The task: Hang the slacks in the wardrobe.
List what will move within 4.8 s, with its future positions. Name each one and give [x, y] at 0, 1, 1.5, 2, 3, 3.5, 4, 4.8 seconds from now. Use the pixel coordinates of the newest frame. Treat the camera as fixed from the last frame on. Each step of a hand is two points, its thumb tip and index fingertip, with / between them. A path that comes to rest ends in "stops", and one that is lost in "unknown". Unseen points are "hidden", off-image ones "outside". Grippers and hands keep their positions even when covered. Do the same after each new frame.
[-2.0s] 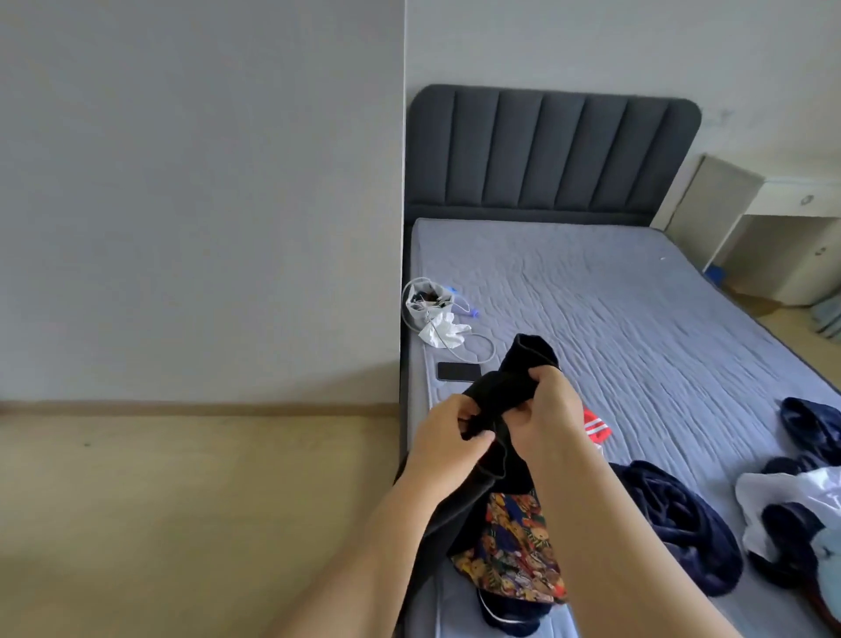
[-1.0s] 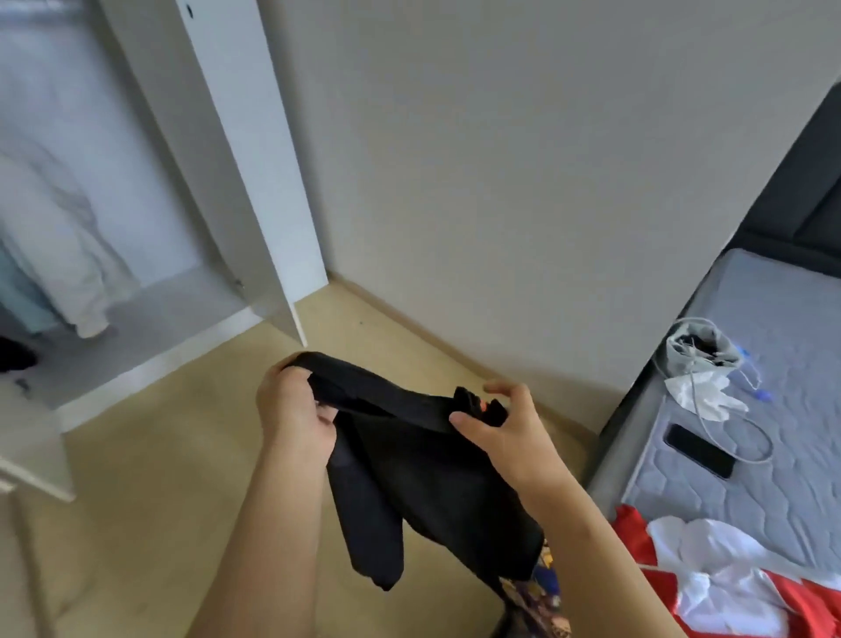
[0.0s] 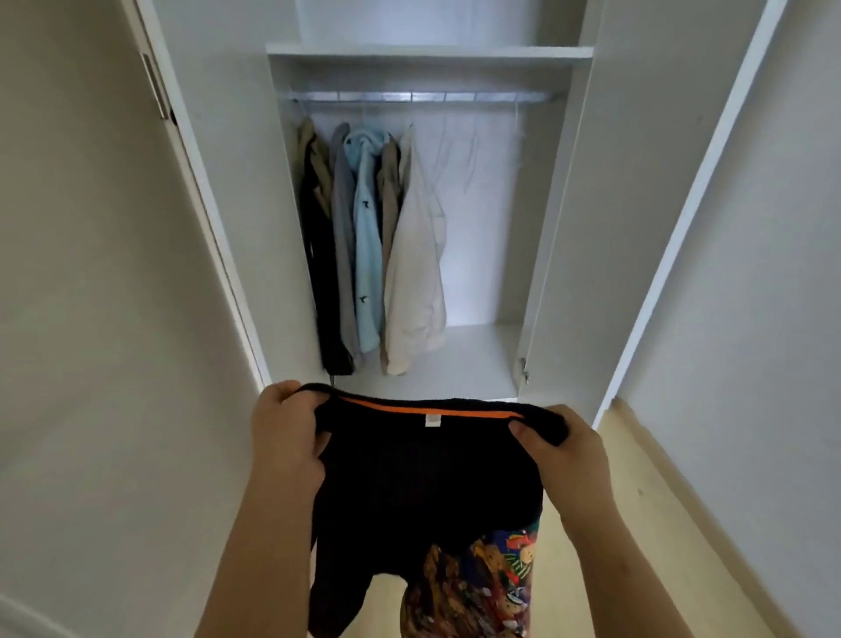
black sweatshirt with colorful patterned sleeve: [423, 513] [443, 249] [429, 222] [428, 216] [424, 227] [444, 245] [467, 266] [437, 287]
white wire hanger: [442, 151] [442, 151] [442, 151] [444, 151] [442, 169] [477, 170] [490, 234] [483, 257]
left hand: [324, 394]/[314, 379] [411, 195]/[414, 192] [404, 174]/[397, 178] [398, 168]/[390, 174] [394, 188]/[398, 187] unknown
right hand: [510, 422]/[520, 421] [465, 237]/[462, 233] [446, 171]/[444, 165] [434, 161]/[432, 158] [442, 177]/[438, 174] [477, 198]/[480, 198] [504, 214]/[509, 222] [498, 238]/[509, 240]

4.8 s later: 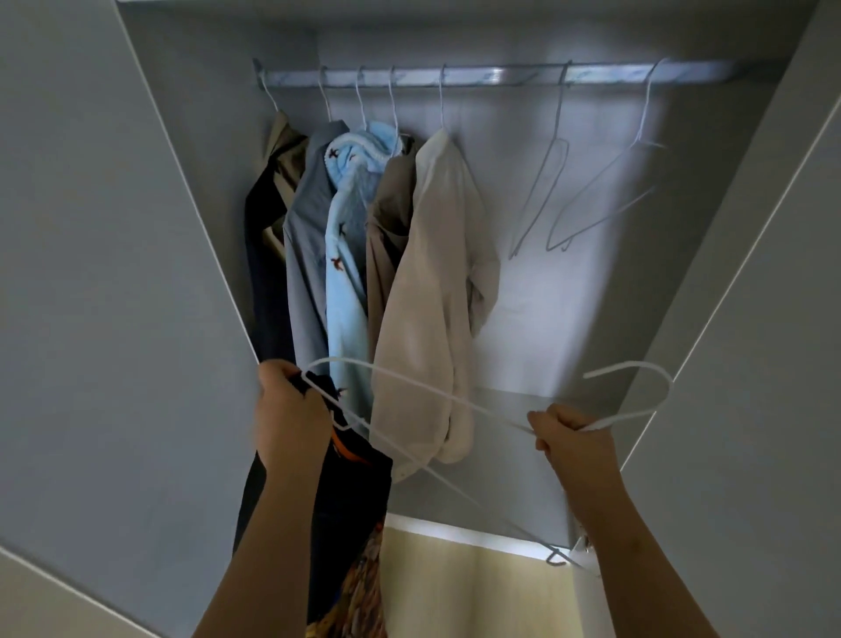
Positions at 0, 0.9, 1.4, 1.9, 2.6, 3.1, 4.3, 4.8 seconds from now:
black sweatshirt with colorful patterned sleeve: [344, 533] [413, 514] [453, 543] [425, 496] [436, 524] [417, 518] [388, 507] [379, 511]
white wire hanger: [486, 447] [554, 447] [571, 471] [532, 453] [501, 398] [478, 371] [385, 373] [353, 375]
left hand: [298, 389]/[294, 375] [379, 361]/[379, 361] [452, 387]/[449, 389] [509, 421]/[509, 408] [449, 368]/[447, 365] [422, 340]/[420, 338] [327, 374]/[335, 363] [330, 382]/[334, 366]
right hand: [529, 416]/[545, 445] [572, 377]/[571, 415] [576, 382]/[572, 434] [543, 375]/[527, 423] [509, 378]/[505, 378] [446, 507]/[450, 503] [568, 425]/[571, 414] [582, 428]/[569, 411]

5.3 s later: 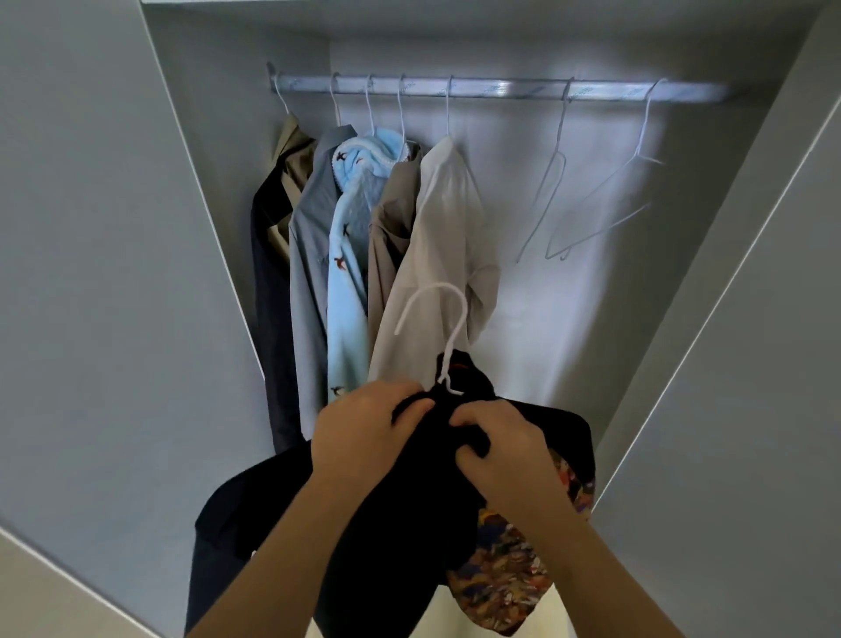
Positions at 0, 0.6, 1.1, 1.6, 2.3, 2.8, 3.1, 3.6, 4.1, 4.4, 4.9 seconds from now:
black sweatshirt with colorful patterned sleeve: [407, 520] [430, 508] [421, 531] [446, 537] [463, 538] [533, 547] [549, 508] [489, 364] [494, 244] [484, 253] [477, 276]
white wire hanger: [447, 381] [438, 370] [466, 394] [492, 388] [499, 383] [548, 410] [550, 379] [501, 244] [502, 129] [491, 138] [497, 158]
left hand: [426, 396]/[424, 390] [423, 377]/[431, 371] [449, 397]/[450, 391] [424, 389]/[414, 394] [431, 389]/[425, 392] [452, 408]/[453, 405] [455, 382]/[455, 381] [442, 236]/[449, 237] [444, 169]/[443, 148] [438, 180]/[440, 151] [422, 215]/[436, 177]
right hand: [465, 444]/[450, 421] [610, 368]/[600, 350] [513, 383]/[529, 444] [550, 381]/[562, 430] [507, 395]/[564, 436] [560, 445]/[561, 480] [543, 417]/[536, 437] [492, 270]/[489, 273] [489, 145]/[485, 151] [481, 148]/[471, 159] [459, 205]/[475, 185]

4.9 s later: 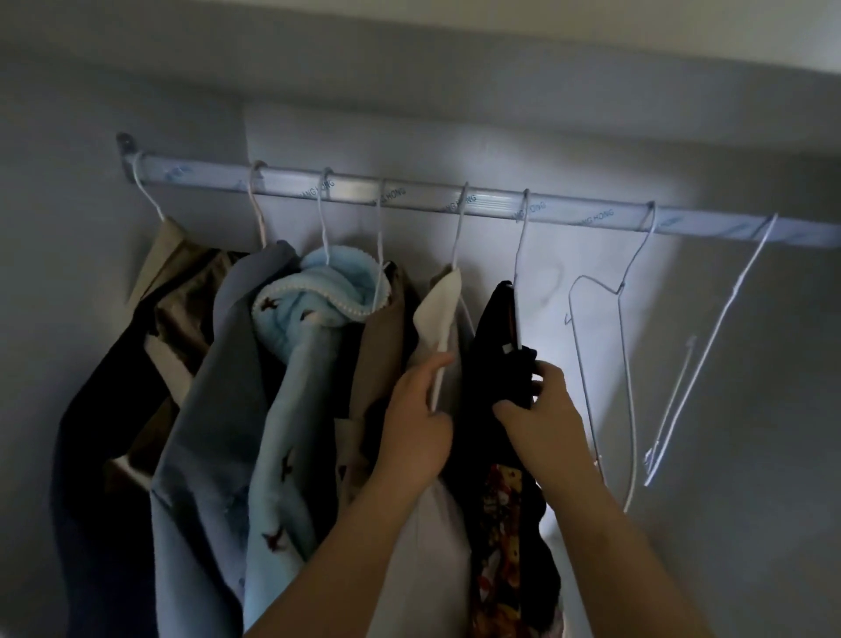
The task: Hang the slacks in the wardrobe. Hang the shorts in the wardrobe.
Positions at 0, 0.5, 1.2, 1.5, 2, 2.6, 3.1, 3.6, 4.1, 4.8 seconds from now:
black sweatshirt with colorful patterned sleeve: [506, 480] [522, 514] [562, 634] outside outside outside hidden hidden hidden hidden
left hand: [432, 417]/[455, 353] [427, 451]/[451, 382] outside outside unknown
right hand: [497, 400]/[515, 359] [528, 409]/[522, 394] outside outside unknown

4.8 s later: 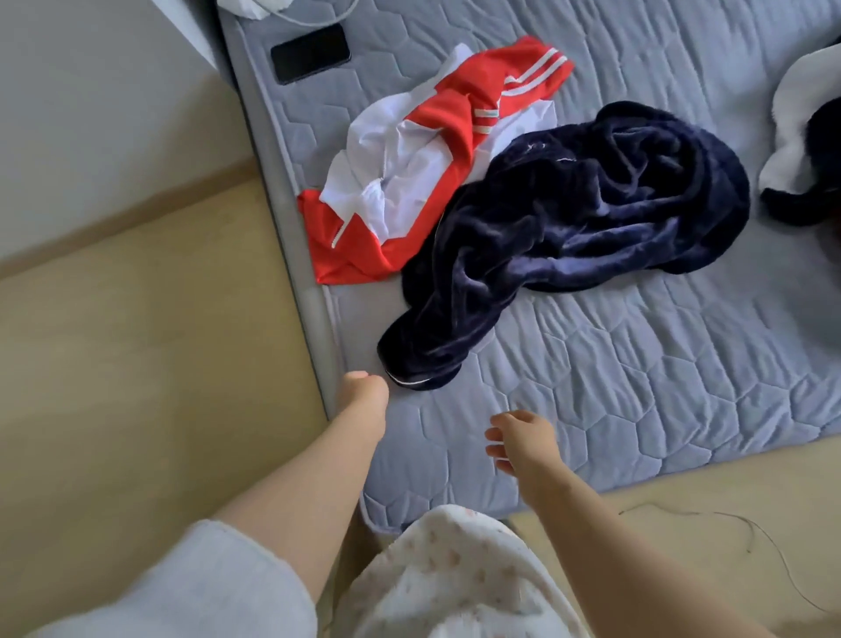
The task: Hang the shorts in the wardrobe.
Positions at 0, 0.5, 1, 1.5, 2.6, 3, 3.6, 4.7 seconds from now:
navy fleece garment with white piping: [559, 217] [566, 215] [543, 226] [553, 214] [541, 241] [566, 245] [497, 303] [509, 318]
left hand: [375, 387]/[369, 377] [423, 368]/[420, 362] [341, 338]/[339, 327] unknown
right hand: [498, 421]/[490, 422] [505, 420]/[499, 420] [571, 417]/[554, 406] [687, 361]/[650, 308] unknown

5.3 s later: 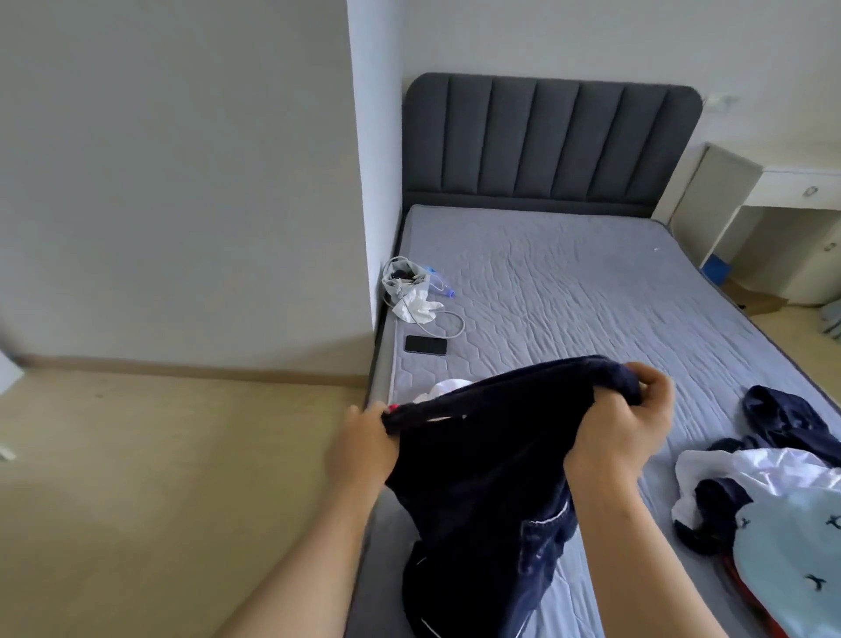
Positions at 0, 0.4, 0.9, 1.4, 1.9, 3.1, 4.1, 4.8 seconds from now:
navy fleece garment with white piping: [489, 487] [354, 488] outside outside outside outside outside outside
left hand: [377, 424]/[384, 428] [169, 411]/[186, 417] outside outside outside outside unknown
right hand: [604, 387]/[622, 371] [423, 375]/[413, 347] [129, 338]/[77, 306] outside outside outside outside outside

